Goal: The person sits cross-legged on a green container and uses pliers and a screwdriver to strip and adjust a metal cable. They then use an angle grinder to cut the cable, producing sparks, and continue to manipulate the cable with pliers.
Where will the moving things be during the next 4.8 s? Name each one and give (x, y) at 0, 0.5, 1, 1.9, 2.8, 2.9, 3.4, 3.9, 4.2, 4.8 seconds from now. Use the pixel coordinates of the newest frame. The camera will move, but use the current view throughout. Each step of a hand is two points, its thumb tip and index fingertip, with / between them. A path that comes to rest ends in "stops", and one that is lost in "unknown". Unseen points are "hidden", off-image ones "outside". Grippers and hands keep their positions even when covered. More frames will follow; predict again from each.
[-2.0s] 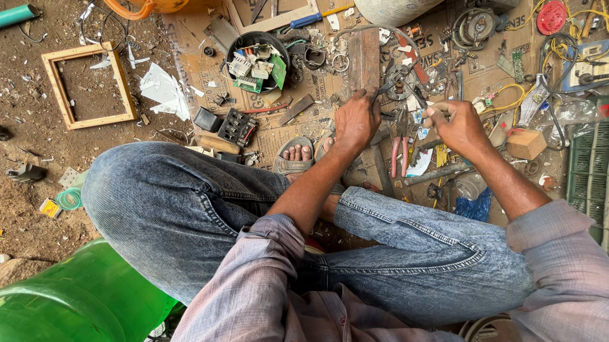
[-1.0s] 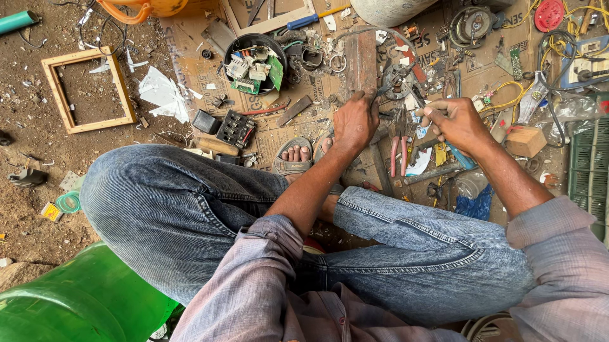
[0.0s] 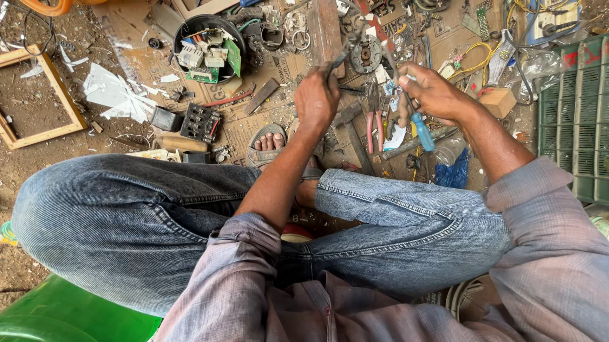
blue-handled screwdriver: (407, 100) (425, 79) (401, 73) (388, 77) (388, 77) (388, 78) (391, 79) (390, 84) (389, 83) (347, 146)
metal lever assembly with gray cable: (343, 55) (337, 49) (335, 49) (334, 51) (340, 53) (339, 54) (342, 56) (343, 62) (341, 58) (311, 58)
left hand: (332, 74)/(330, 71) (326, 71)/(323, 68) (327, 67)/(322, 66) (327, 69)/(324, 72) (332, 72)/(328, 72) (333, 73)/(328, 75) (335, 75)/(330, 77) (335, 78)/(332, 68) (333, 77)/(331, 67) (306, 73)/(299, 64)
right hand: (401, 80)/(397, 87) (431, 66)/(423, 70) (405, 86)/(403, 75) (404, 80)/(400, 80) (399, 81)/(401, 81) (399, 80)/(400, 82) (396, 83)/(403, 80) (393, 80)/(394, 80) (392, 81)/(394, 83) (354, 124)/(354, 114)

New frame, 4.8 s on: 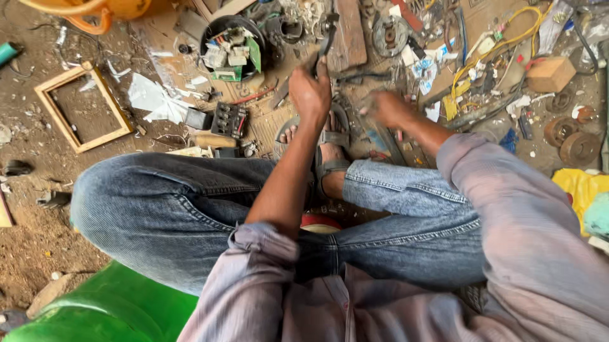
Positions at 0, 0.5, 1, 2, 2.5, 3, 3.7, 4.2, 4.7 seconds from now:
blue-handled screwdriver: (369, 129) (356, 125) stops
pink-handled pliers: (389, 94) (389, 94) (408, 92) (426, 76) (423, 75) (429, 72) (422, 94) (405, 108) (407, 113)
metal lever assembly with gray cable: (326, 40) (336, 24) (327, 34) (356, 52) (358, 55) (369, 53) (365, 62) (367, 79) (367, 85)
left hand: (323, 56)/(315, 48) (328, 46)/(324, 45) (318, 66)/(309, 56) (344, 79)/(340, 58) (347, 81)/(343, 60) (349, 84)/(350, 59) (344, 94)/(341, 63) (357, 95)/(355, 53) (364, 102)/(346, 52)
right hand: (380, 105)/(380, 94) (395, 105)/(400, 93) (414, 90)/(415, 87) (438, 156)/(398, 112) (439, 167)/(392, 145) (437, 164)/(385, 128) (424, 165)/(414, 162) (417, 168)/(412, 168) (411, 166)/(411, 165)

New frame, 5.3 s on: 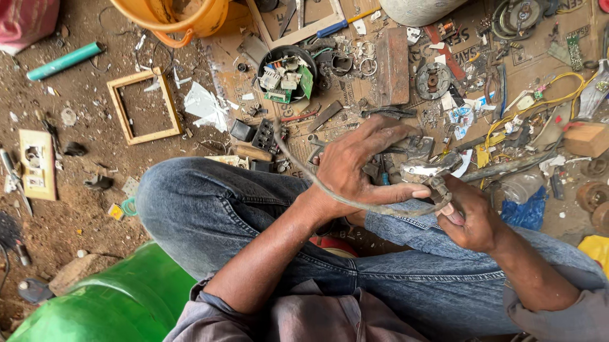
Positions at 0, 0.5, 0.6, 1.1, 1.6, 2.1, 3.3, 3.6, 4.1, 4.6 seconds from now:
pink-handled pliers: (443, 198) (436, 171) (452, 164) (423, 180) (421, 187) (428, 194) (418, 178) (421, 182) (425, 179) (428, 177)
metal lever assembly with gray cable: (419, 169) (392, 139) (388, 129) (383, 112) (394, 132) (402, 139) (395, 117) (395, 121) (401, 126) (401, 127)
left hand: (419, 202)/(408, 132) (404, 156)/(378, 128) (396, 144)/(383, 135) (370, 118)/(385, 128) (387, 139)/(395, 128) (389, 156)/(404, 130) (386, 124)/(394, 129) (390, 129)/(394, 136) (397, 134)/(394, 133) (397, 132)/(386, 135)
right hand: (438, 211)/(433, 188) (445, 172)/(461, 157) (454, 165)/(477, 159) (438, 218)/(421, 202) (446, 224)/(413, 213) (464, 232)/(426, 233) (425, 214)/(410, 196) (442, 219)/(413, 201) (439, 215)/(431, 213) (440, 216)/(434, 216)

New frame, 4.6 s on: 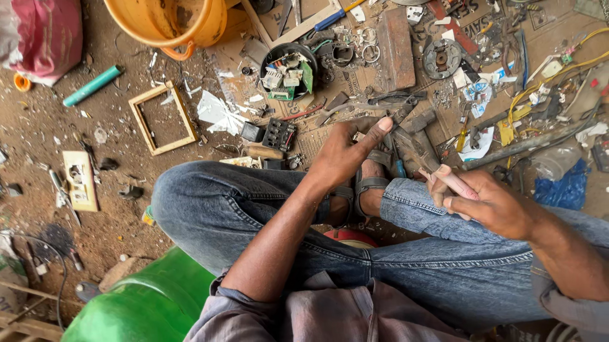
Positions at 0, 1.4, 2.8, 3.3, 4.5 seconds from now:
metal lever assembly with gray cable: (395, 118) (385, 132) (386, 130) (373, 122) (385, 126)
left hand: (387, 125)/(381, 128) (394, 156)/(384, 121) (383, 146)/(379, 112) (350, 116)/(374, 129) (373, 143)/(376, 114)
right hand: (446, 205)/(440, 205) (444, 207)/(430, 203) (442, 170)/(437, 164) (433, 208)/(412, 184) (453, 207)/(440, 208)

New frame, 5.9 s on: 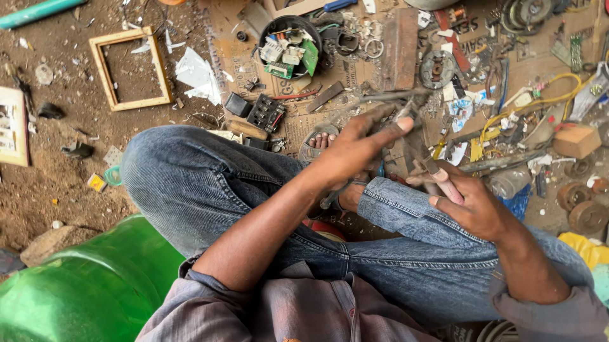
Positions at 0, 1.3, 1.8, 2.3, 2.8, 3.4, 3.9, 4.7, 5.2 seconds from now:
pink-handled pliers: (429, 166) (450, 157) (427, 166) (429, 174) (430, 169) (431, 175) (437, 154) (479, 138) (479, 139)
metal lever assembly with gray cable: (398, 116) (402, 116) (395, 117) (399, 123) (396, 118) (403, 126) (395, 110) (426, 157) (421, 153)
left hand: (407, 125)/(404, 111) (408, 141)/(392, 108) (398, 131)/(400, 113) (396, 148)/(385, 110) (400, 133)/(388, 108) (400, 154)/(393, 109) (400, 136)/(384, 94) (405, 172)/(429, 121) (402, 156)/(409, 124)
right hand: (430, 200)/(416, 180) (456, 173)/(447, 164) (434, 204)/(413, 192) (434, 195)/(426, 186) (431, 199)/(413, 176) (436, 197)/(423, 190) (432, 182)/(425, 165) (447, 165)/(440, 159) (443, 164)/(441, 157)

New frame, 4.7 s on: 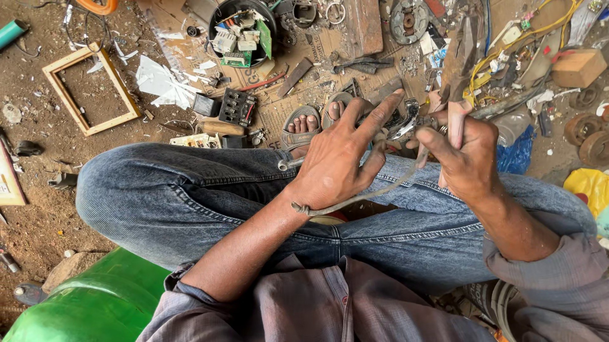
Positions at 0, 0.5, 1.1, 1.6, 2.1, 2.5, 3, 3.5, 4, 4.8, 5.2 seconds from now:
pink-handled pliers: (455, 95) (457, 96) (458, 97) (456, 103) (477, 114) (479, 117) (457, 116) (443, 119) (438, 114) (437, 112) (472, 103)
metal lever assembly with gray cable: (400, 128) (395, 124) (394, 120) (392, 128) (391, 146) (387, 150) (388, 152) (388, 155) (384, 153) (385, 138) (361, 107)
left hand: (380, 149)/(392, 90) (373, 132)/(374, 96) (378, 130)/(377, 102) (387, 149)/(376, 115) (374, 159)/(374, 134) (382, 175)/(374, 141) (390, 181)/(379, 143) (388, 182)/(376, 139) (394, 188)/(368, 131) (382, 136)/(387, 133) (357, 106)/(366, 110)
right hand: (424, 133)/(419, 125) (422, 131)/(420, 123) (427, 129)/(423, 137) (420, 133)/(421, 130) (431, 149)/(439, 144) (431, 148)/(443, 149) (425, 148)/(425, 130) (417, 163)/(433, 156) (416, 163)/(413, 148) (422, 157)/(421, 152) (435, 137)/(437, 115)

